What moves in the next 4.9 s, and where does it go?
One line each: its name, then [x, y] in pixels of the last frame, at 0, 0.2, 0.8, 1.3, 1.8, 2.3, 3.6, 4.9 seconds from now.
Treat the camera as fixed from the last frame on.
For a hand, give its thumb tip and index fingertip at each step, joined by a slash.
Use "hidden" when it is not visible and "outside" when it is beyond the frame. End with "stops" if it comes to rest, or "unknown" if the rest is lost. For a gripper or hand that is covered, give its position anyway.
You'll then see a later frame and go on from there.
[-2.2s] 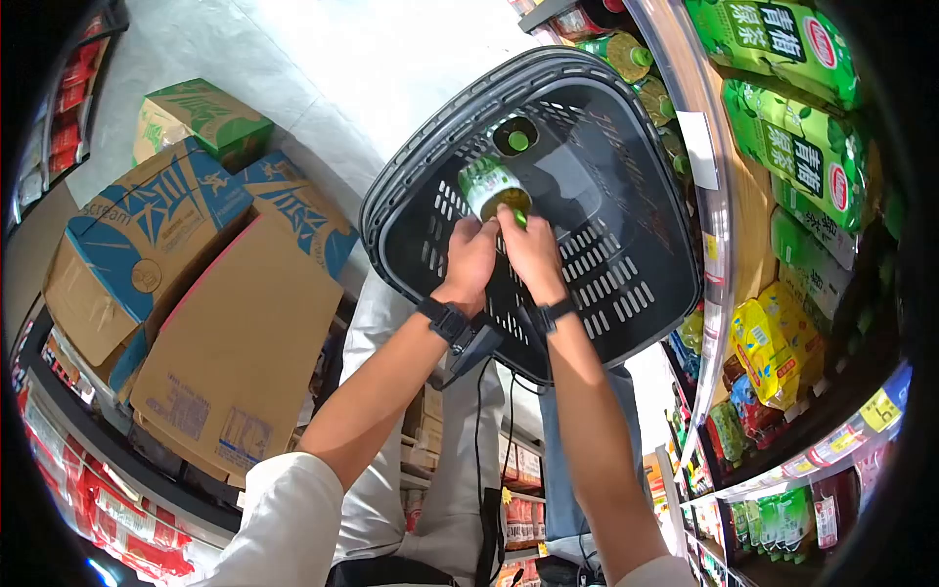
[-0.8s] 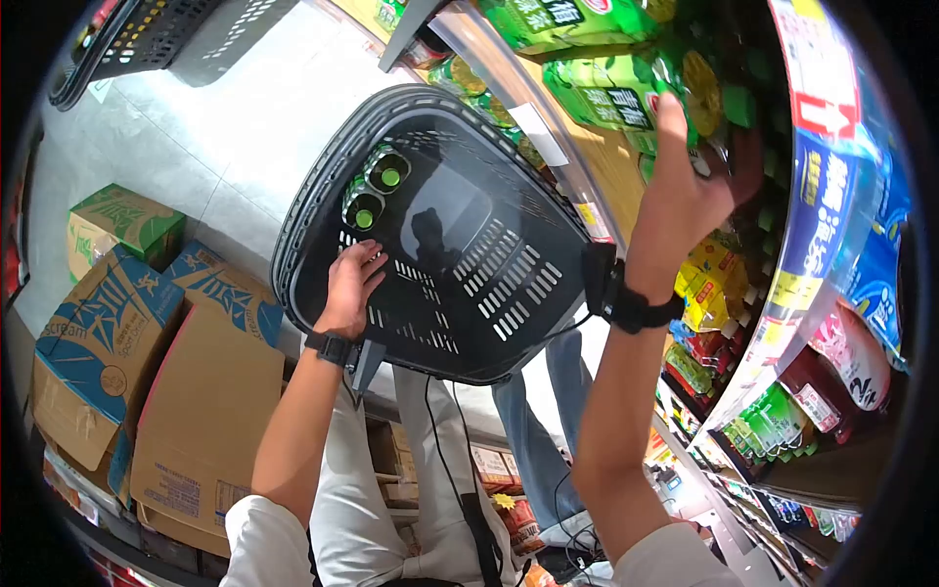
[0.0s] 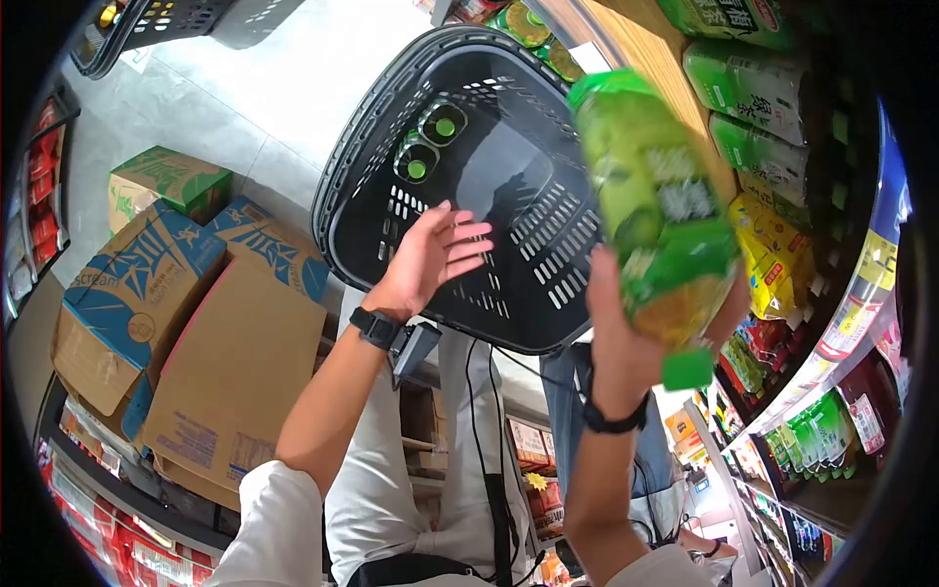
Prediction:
bright green plum tea bottle: [653, 213] [539, 263] [502, 202] [493, 125] stops
bright green plum tea bottle: outside outside outside outside outside outside [470, 265] [434, 199]
left hand: [443, 199]/[473, 217] [442, 187]/[506, 207] [457, 172]/[472, 182] [492, 165]/[506, 178] [474, 182]/[488, 188] [451, 193]/[468, 199] [440, 238]/[475, 245] [439, 244]/[452, 244]
right hand: [592, 247]/[710, 228] [546, 296]/[592, 257] [536, 214]/[545, 212] [492, 131]/[512, 129] [485, 136]/[502, 120] outside [478, 300]/[509, 285] [432, 224]/[447, 211]

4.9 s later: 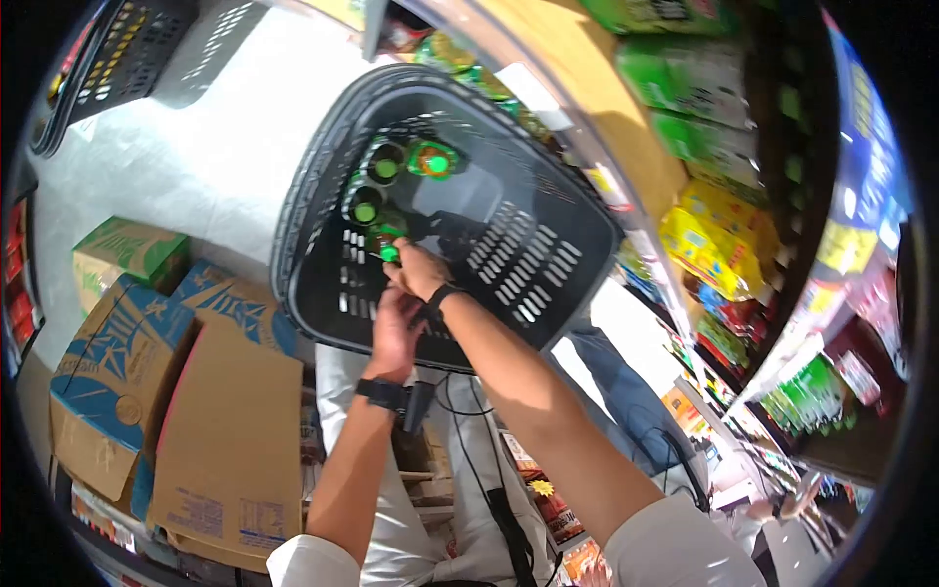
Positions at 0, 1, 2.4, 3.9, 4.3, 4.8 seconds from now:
yellow drink bottle with white cap: [709, 251] [691, 299] [403, 205] stops
left hand: [398, 287]/[411, 284] [438, 296]/[450, 298] [396, 239]/[413, 243] [415, 315]/[403, 316] stops
right hand: [388, 265]/[402, 250] [692, 326]/[730, 322] [410, 230]/[421, 211] [439, 173]/[451, 173] [421, 169]/[435, 170] [453, 190]/[455, 210]

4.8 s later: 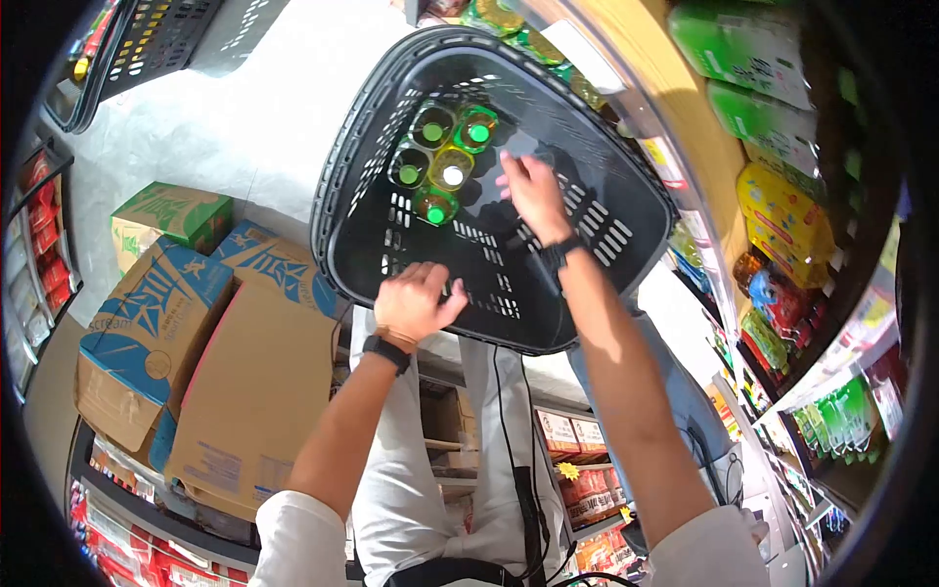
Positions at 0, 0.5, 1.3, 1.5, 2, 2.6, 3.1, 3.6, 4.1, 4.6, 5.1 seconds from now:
red iced tea bottle with red cap: [770, 291] [767, 298] [738, 337] [661, 347] [518, 280] [517, 143] stops
red iced tea bottle with red cap: hidden hidden [774, 305] [774, 305] [774, 305] [774, 305] [774, 305] [774, 305] [767, 302] [658, 365] [525, 281]
left hand: [457, 282]/[441, 283] [477, 273]/[476, 275] [572, 328]/[572, 329] [595, 327]/[602, 335] [524, 250]/[532, 268] [487, 213]/[494, 224] [484, 209]/[495, 222] [521, 253]/[527, 260] [553, 289]/[555, 291] [585, 291]/[593, 302] [515, 228]/[521, 245]
right hand: [501, 154]/[504, 176] [770, 333]/[782, 337] [725, 350]/[761, 369] [641, 386]/[695, 379] [523, 329]/[548, 334] [513, 150]/[530, 162] [504, 143]/[523, 144] [677, 244]/[679, 248] [775, 300]/[774, 304] [641, 376]/[681, 352] [537, 321]/[569, 274]

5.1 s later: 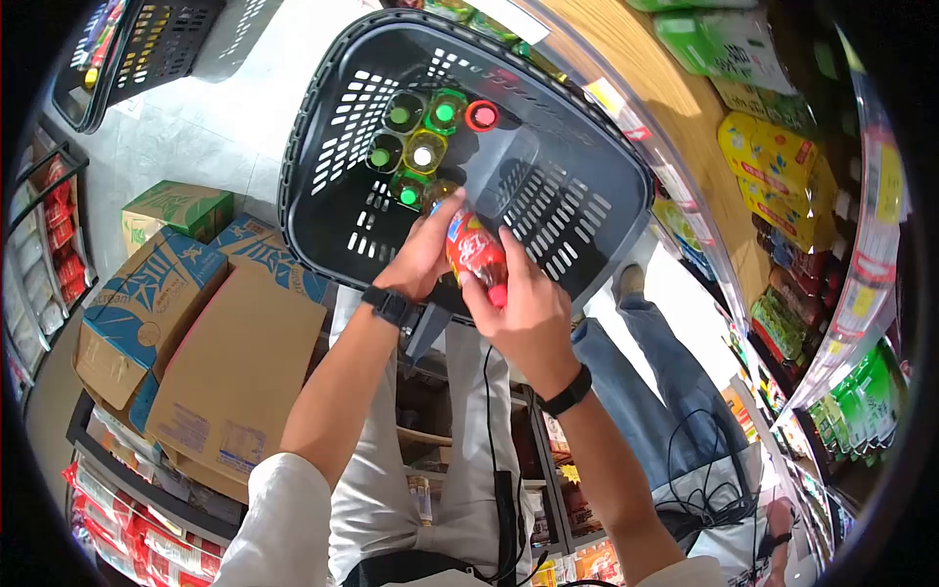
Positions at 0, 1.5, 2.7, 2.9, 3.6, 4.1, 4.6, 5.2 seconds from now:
red iced tea bottle with red cap: [472, 245] [462, 146] stops
slim yellow-green tea bottle: [779, 324] [779, 324] [777, 334] [778, 353] [473, 318] [436, 275] [473, 214] [446, 171]
left hand: [460, 192]/[473, 212] [468, 205]/[480, 211] [564, 317]/[565, 315] [558, 315]/[563, 314] [411, 259]/[433, 276] [367, 225]/[383, 243] [448, 209]/[465, 214] [405, 200]/[422, 209]
right hand: [471, 279]/[508, 231] [514, 205]/[515, 199] [773, 335]/[786, 340] [766, 352]/[791, 360] [574, 306]/[542, 333] [521, 271]/[518, 264] [467, 230]/[493, 232] [439, 180]/[472, 168]

